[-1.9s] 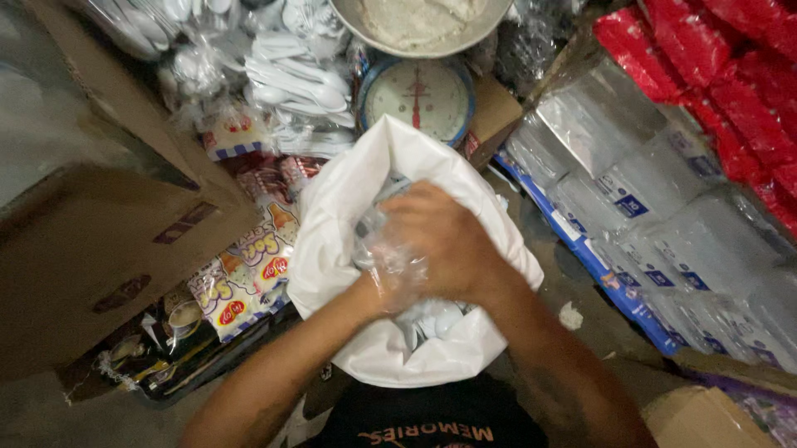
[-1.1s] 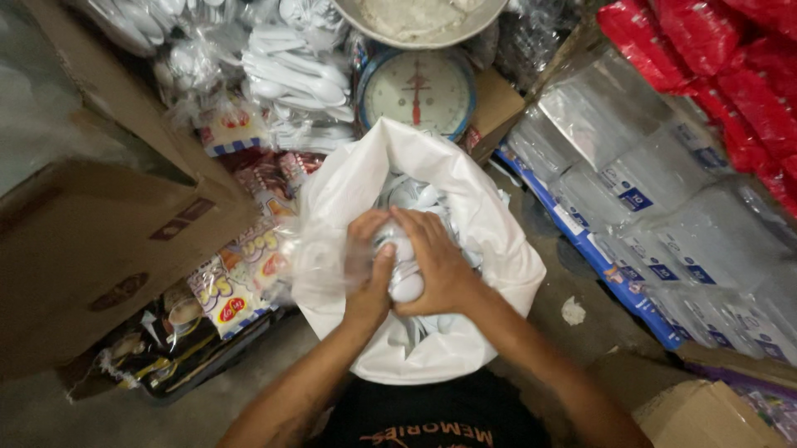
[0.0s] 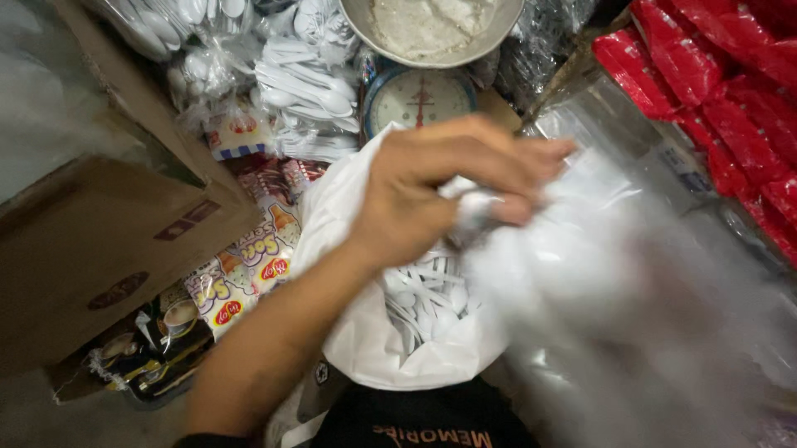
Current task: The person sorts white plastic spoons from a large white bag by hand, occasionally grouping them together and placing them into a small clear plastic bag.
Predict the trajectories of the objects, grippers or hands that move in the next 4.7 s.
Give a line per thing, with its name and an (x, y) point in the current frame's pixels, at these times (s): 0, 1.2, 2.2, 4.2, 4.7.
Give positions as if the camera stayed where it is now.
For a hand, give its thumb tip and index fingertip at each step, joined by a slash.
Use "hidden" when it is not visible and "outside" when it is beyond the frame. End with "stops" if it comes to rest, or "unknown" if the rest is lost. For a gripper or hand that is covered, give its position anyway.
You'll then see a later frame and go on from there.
large white sack of spoons: (411, 268) (411, 268) (411, 268) (411, 268) (408, 251)
small clear bag filled with spoons: (579, 268) (431, 254) (430, 262) hidden hidden
left hand: (515, 249)/(529, 247) (445, 238)/(431, 230) (431, 223)/(419, 195) outside (309, 196)/(307, 191)
right hand: (439, 211)/(435, 206) (450, 236)/(456, 224) (450, 232)/(454, 228) (477, 249)/(477, 235) (466, 246)/(466, 233)

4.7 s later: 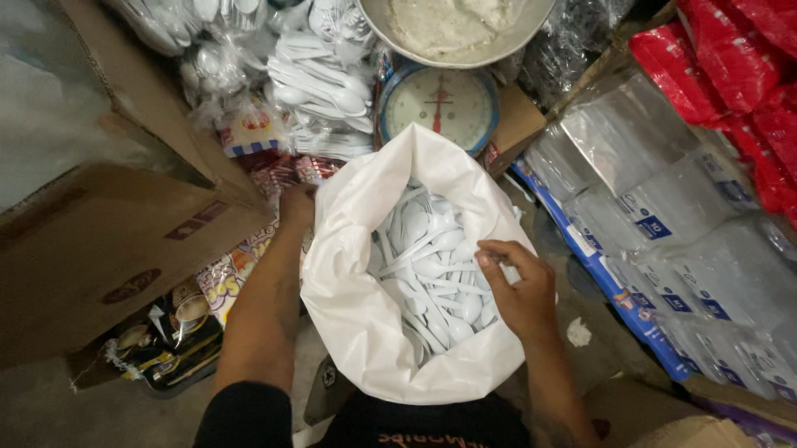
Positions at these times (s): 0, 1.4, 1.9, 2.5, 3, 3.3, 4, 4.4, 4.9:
large white sack of spoons: (421, 268) (469, 275) (465, 280) (430, 283) (430, 283) (430, 283) (427, 268) (434, 269) (425, 276)
stack of clear plastic bags: (624, 132) (624, 132) (624, 132) (624, 132) (624, 132) (618, 133) (600, 142) (611, 145) (376, 138)
left hand: (320, 192)/(317, 187) (367, 245)/(368, 211) (390, 237)/(390, 212) (324, 225)/(325, 213) (306, 239)/(307, 224) (306, 236)/(308, 223) (479, 328)/(480, 294) (485, 327)/(488, 307) (301, 178)/(271, 123)
right hand: (480, 256)/(481, 242) (582, 276)/(590, 260) (528, 280)/(564, 234) (615, 166)/(608, 169) (639, 171)/(639, 187) (676, 172)/(673, 182) (639, 178)/(642, 178) (616, 166)/(614, 160) (449, 169)/(465, 141)

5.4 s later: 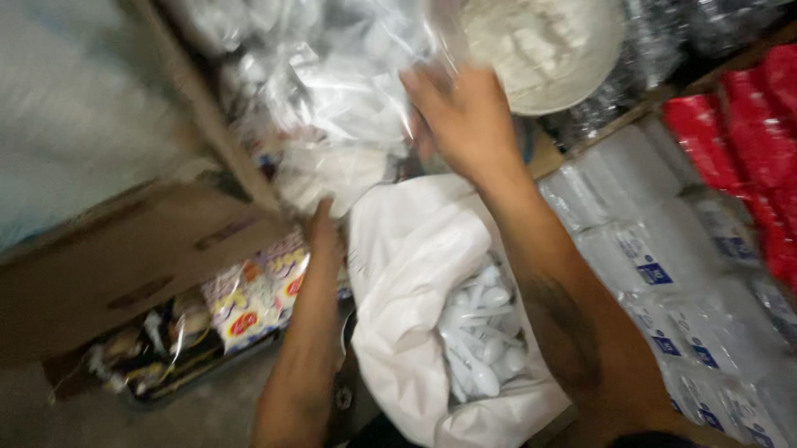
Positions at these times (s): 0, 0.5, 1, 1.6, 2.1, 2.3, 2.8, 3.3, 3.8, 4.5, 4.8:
large white sack of spoons: (448, 317) (448, 317) (448, 317) (448, 317) (448, 317) (448, 317) (448, 317) (448, 317) (448, 317) (469, 314) (468, 302)
stack of clear plastic bags: (330, 178) (338, 212) stops
single empty clear plastic bag: (380, 75) (475, 205) (486, 276) (522, 311) (524, 291) (502, 246) (530, 261) (576, 240) (563, 221) hidden hidden
left hand: (329, 198)/(332, 212) (455, 240)/(455, 231) (484, 316)/(482, 317) (492, 323)/(490, 286) (474, 305)/(487, 270) (467, 258)/(466, 212) (497, 277)/(500, 218) (541, 287)/(573, 258) (532, 201)/(561, 190) (430, 301)/(426, 287) (431, 263)/(432, 249)
right hand: (406, 76)/(412, 107) (504, 251)/(497, 253) (537, 269)/(540, 274) (566, 269)/(563, 271) (568, 264)/(564, 255) (535, 266)/(543, 258) (553, 234)/(564, 222) (622, 228)/(576, 189) (575, 250)/(564, 188) (515, 310)/(516, 295) (512, 291)/(500, 273)

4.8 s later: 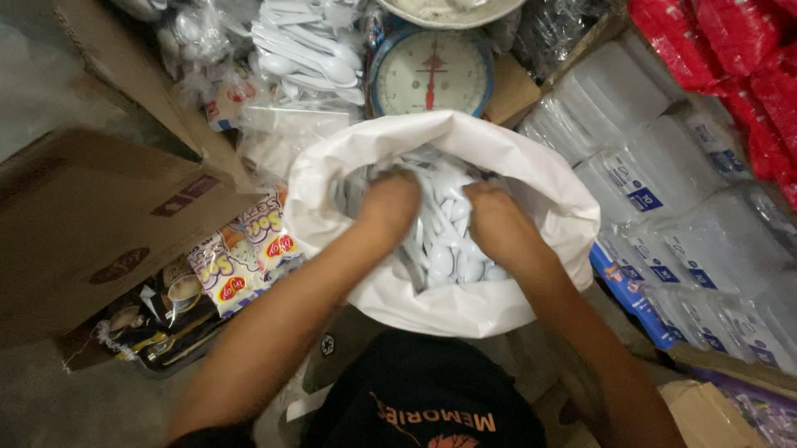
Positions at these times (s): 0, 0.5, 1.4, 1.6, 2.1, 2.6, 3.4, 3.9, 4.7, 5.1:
bunch of white plastic spoons: hidden hidden hidden hidden hidden hidden (414, 178) (429, 220) (384, 179) (402, 178)
left hand: (405, 195)/(406, 182) (388, 218)/(385, 182) (387, 168)/(380, 140) (375, 168)/(370, 145) (396, 213)/(396, 203) (400, 218)/(410, 212) (446, 195)/(427, 178) (442, 246)/(445, 214) (423, 173)/(403, 171) (429, 185)/(409, 173)
right hand: (484, 207)/(472, 192) (447, 192)/(439, 165) (467, 180)/(453, 162) (477, 184)/(465, 167) (461, 250)/(436, 214) (470, 233)/(456, 221) (422, 257)/(430, 217) (445, 190)/(437, 171) (423, 251)/(421, 237) (463, 213)/(467, 213)

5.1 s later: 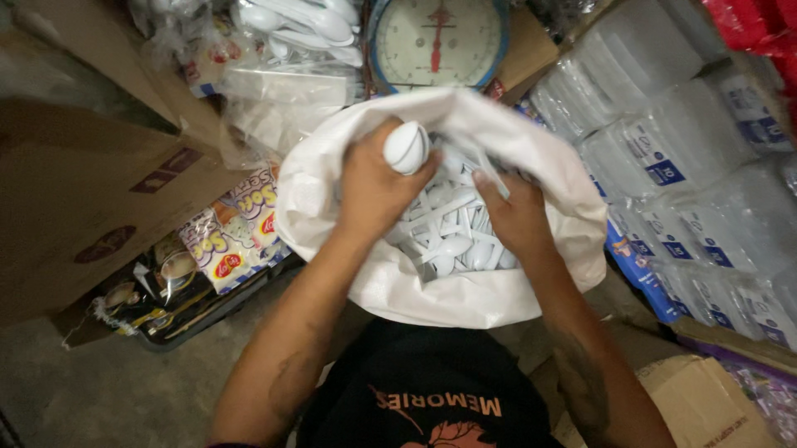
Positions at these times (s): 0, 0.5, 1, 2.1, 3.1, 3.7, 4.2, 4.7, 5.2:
bunch of white plastic spoons: (407, 151) (411, 141) (401, 143) (415, 175) (420, 154) (421, 162) (411, 163) (416, 174) (438, 190)
left hand: (437, 159)/(415, 146) (441, 156)/(419, 129) (425, 148)/(406, 141) (433, 201)/(425, 160) (428, 171)/(422, 139) (430, 180)/(424, 144) (434, 186)/(432, 144) (443, 200)/(460, 141) (464, 220)/(457, 169)
right hand: (473, 188)/(477, 188) (449, 181)/(457, 166) (423, 199)/(432, 191) (438, 181)/(438, 161) (444, 193)/(464, 165) (440, 204)/(461, 159) (444, 179)/(449, 161) (510, 166)/(465, 171) (447, 148)/(438, 155)

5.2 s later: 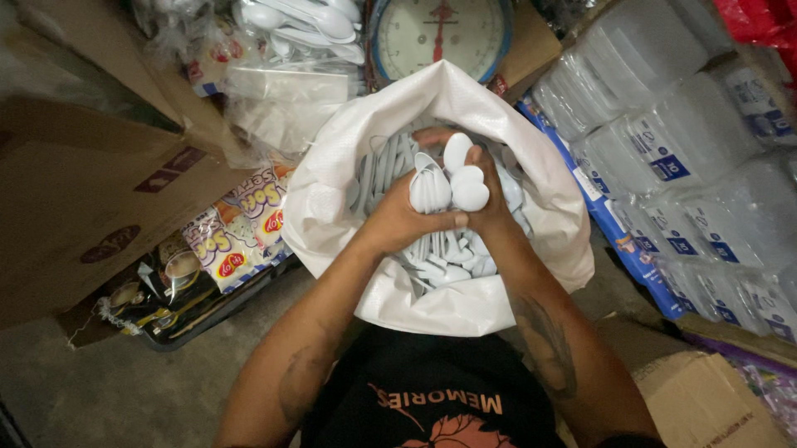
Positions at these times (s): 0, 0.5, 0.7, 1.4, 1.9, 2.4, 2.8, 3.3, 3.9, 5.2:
bunch of white plastic spoons: (435, 189) (432, 175) (403, 169) (418, 191) (408, 175) (406, 168) (401, 173) (407, 169) (371, 171) (426, 183)
left hand: (461, 219)/(453, 168) (461, 203)/(446, 157) (439, 192)/(435, 158) (439, 217)/(440, 185) (433, 201)/(428, 170) (429, 187)/(420, 158) (428, 195)/(429, 167) (443, 195)/(433, 149) (431, 190)/(414, 135) (454, 209)/(445, 184)
right hand: (443, 147)/(434, 153) (478, 160)/(485, 141) (546, 180)/(552, 150) (423, 201)/(425, 163) (422, 197)/(435, 160) (435, 188)/(444, 178) (434, 303)/(424, 292) (450, 181)/(429, 137) (458, 193)/(446, 185) (455, 155)/(447, 164)

